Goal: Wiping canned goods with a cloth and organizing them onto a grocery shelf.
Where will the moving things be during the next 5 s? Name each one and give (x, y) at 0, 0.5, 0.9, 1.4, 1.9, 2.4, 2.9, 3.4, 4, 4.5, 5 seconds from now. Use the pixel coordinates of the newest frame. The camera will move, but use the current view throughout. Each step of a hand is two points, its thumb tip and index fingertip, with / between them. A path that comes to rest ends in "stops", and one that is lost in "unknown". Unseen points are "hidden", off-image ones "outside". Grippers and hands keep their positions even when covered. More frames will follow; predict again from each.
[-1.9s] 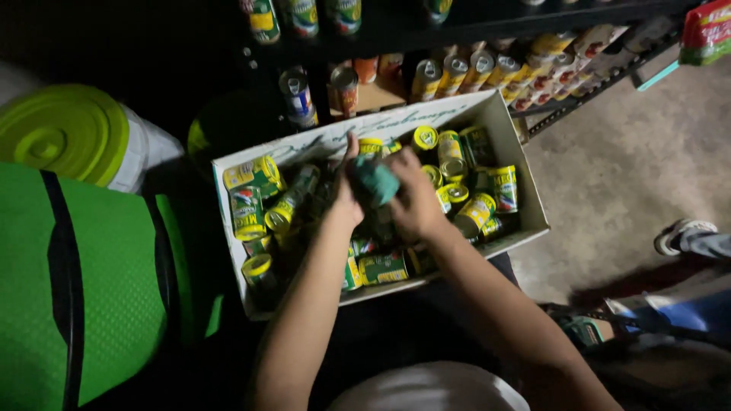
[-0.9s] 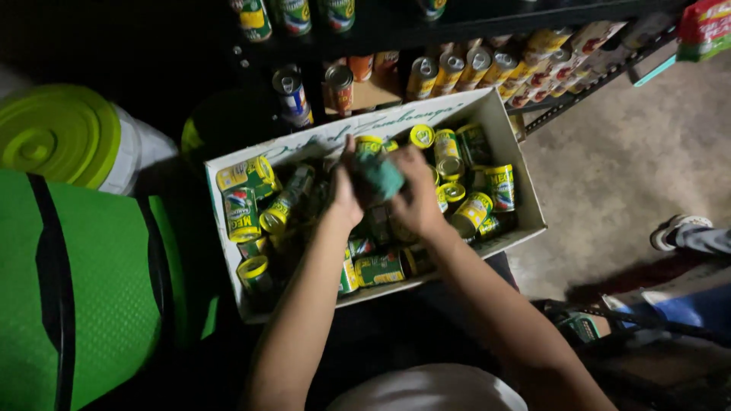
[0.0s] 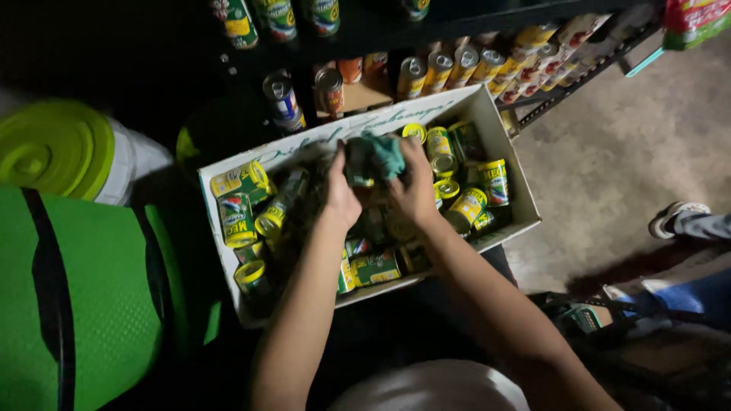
teal cloth: (384, 156) (386, 166) (390, 164) (384, 164) (400, 162) (402, 158) (400, 157) (395, 158) (390, 170) (405, 154) (421, 148)
green and yellow sardine can: (359, 162) (358, 154) (366, 157) (355, 151) (355, 149) (372, 155) (377, 151) (376, 154) (371, 154) (364, 146) (362, 135)
left hand: (345, 134)/(366, 141) (333, 131)/(361, 139) (349, 133)/(361, 141) (341, 131)/(359, 137) (378, 148)/(357, 126) (377, 160)/(388, 135) (377, 167)/(381, 135) (375, 169)/(379, 135) (370, 164)/(383, 130) (366, 159)/(366, 123) (389, 139)/(366, 130)
right hand: (385, 170)/(386, 142) (382, 175)/(390, 170) (382, 174)/(393, 166) (378, 175)/(390, 172) (389, 167)/(404, 169) (399, 162)/(399, 158) (397, 167)/(402, 166) (389, 158)/(399, 163) (391, 169)/(387, 159) (398, 164)/(400, 143) (395, 148)/(422, 128)

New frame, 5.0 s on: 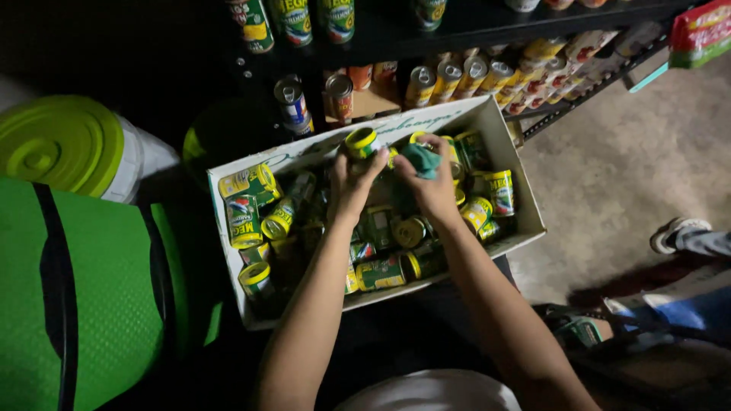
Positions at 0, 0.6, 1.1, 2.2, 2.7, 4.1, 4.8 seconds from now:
teal cloth: (420, 160) (419, 163) (468, 85) (459, 23) (485, 137) (357, 199) (371, 192)
green and yellow sardine can: (362, 147) (387, 136) (438, 40) outside outside hidden hidden
left hand: (389, 151)/(366, 142) (381, 151)/(362, 137) (437, 75)/(399, 32) (428, 6)/outside (403, 151)/(416, 141) (334, 135)/(375, 145) (344, 138)/(373, 163)
right hand: (395, 160)/(421, 140) (387, 166)/(402, 145) (423, 84)/(454, 45) (431, 12)/outside (479, 119)/(494, 97) (366, 202)/(364, 193) (369, 205)/(374, 181)

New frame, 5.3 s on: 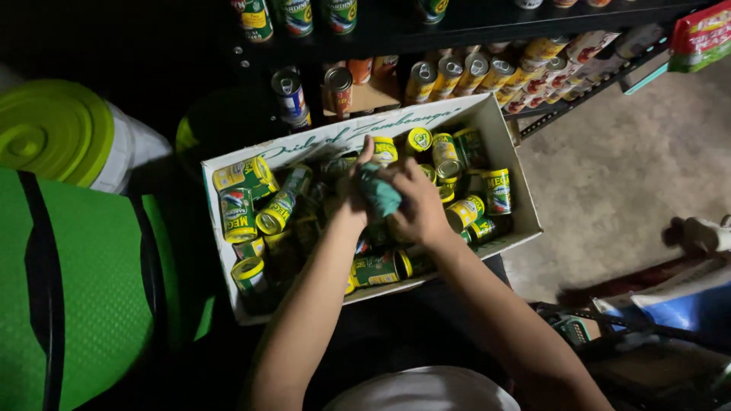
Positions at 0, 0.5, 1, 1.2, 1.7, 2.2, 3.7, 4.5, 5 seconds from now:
teal cloth: (379, 192) (375, 200) (384, 189) (412, 158) (410, 164) (399, 179) (415, 163) (401, 176) (399, 176)
green and yellow sardine can: (363, 183) (360, 189) (366, 185) (382, 169) (386, 167) (385, 157) (391, 162) (357, 145) (385, 157)
left hand: (364, 137)/(390, 159) (372, 133)/(390, 161) (369, 138)/(371, 174) (381, 136)/(387, 147) (378, 129)/(377, 167) (369, 136)/(390, 149) (389, 137)/(391, 152) (377, 146)/(355, 148) (394, 159)/(397, 143)
right hand: (380, 205)/(379, 178) (383, 219)/(375, 182) (381, 203)/(399, 166) (407, 174)/(435, 138) (413, 186)/(423, 161) (397, 194)/(416, 154) (415, 165)/(422, 169) (396, 190)/(410, 186) (402, 185)/(395, 161)

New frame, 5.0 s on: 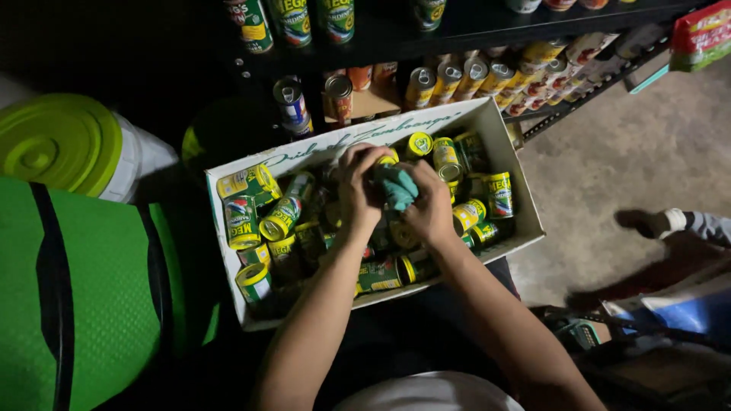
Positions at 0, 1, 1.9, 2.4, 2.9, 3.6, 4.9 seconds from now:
teal cloth: (396, 187) (407, 177) (405, 175) (424, 170) (437, 164) (557, 23) outside
green and yellow sardine can: (382, 169) (388, 171) (381, 164) (390, 162) (411, 148) outside outside
green and yellow sardine can: (428, 14) (428, 14) (428, 14) (428, 14) (428, 14) hidden outside
left hand: (391, 171)/(393, 155) (385, 177)/(392, 154) (384, 176)/(378, 142) (382, 146)/(379, 154) (400, 160)/(383, 134) (487, 17)/outside (406, 114)/(406, 80)
right hand: (399, 196)/(392, 173) (402, 175)/(415, 187) (398, 188)/(401, 180) (398, 173)/(415, 162) (412, 157)/(428, 155) (513, 18)/outside (424, 21)/outside

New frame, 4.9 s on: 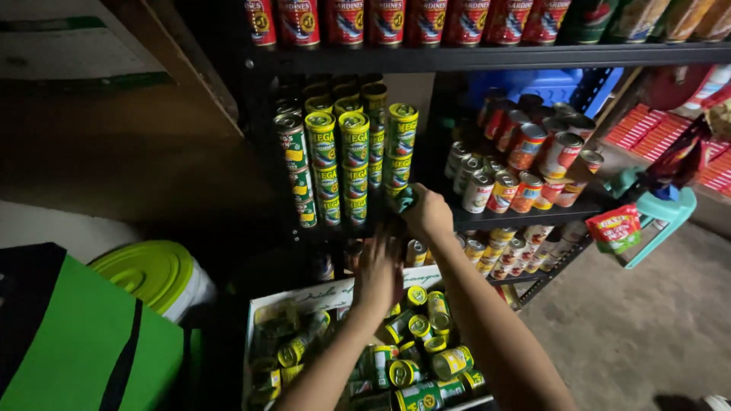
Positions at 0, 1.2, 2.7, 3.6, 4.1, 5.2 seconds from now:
teal cloth: (405, 200) (411, 219) (375, 305) (407, 292) (388, 306) (374, 326)
green and yellow sardine can: (397, 169) (376, 165) hidden hidden hidden hidden
green and yellow sardine can: (401, 129) (377, 127) hidden hidden hidden hidden
green and yellow sardine can: (394, 199) (369, 203) stops
left hand: (398, 264)/(397, 243) (378, 300)/(386, 287) (371, 291)/(377, 299) (390, 317)/(371, 296) (349, 301)/(355, 302) (356, 301)/(372, 311)
right hand: (404, 212)/(406, 190) (409, 232)/(417, 209) (379, 314)/(376, 293) (403, 297)/(407, 285) (384, 308)/(393, 307) (378, 339)/(382, 306)

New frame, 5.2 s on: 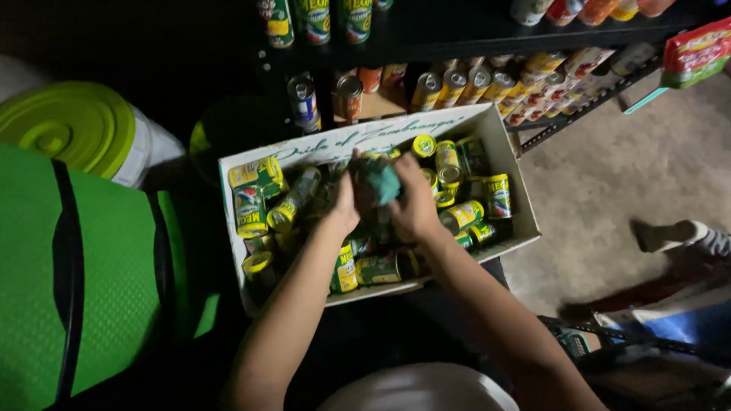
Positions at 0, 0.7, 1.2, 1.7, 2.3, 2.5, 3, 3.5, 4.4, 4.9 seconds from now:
teal cloth: (380, 182) (397, 169) (402, 161) (405, 157) (403, 164) (390, 174) (384, 182) (387, 182) (395, 172) (403, 166)
green and yellow sardine can: (363, 183) (372, 176) (370, 176) (371, 167) (369, 163) (353, 158) (360, 173) (363, 168) (379, 158) (387, 162)
left hand: (357, 150)/(375, 162) (358, 157)/(367, 163) (366, 146)/(368, 154) (366, 139)/(375, 148) (358, 142)/(368, 146) (329, 143)/(356, 146) (354, 145)/(366, 153) (353, 149)/(365, 156) (379, 169)/(382, 137) (384, 182)/(387, 144)
right hand: (384, 196)/(392, 159) (396, 178)/(400, 156) (399, 173)/(401, 151) (404, 166)/(401, 150) (390, 171)/(398, 166) (380, 178)/(390, 179) (386, 191)/(393, 190) (392, 187)/(396, 190) (385, 179)/(398, 174) (403, 182)/(406, 162)

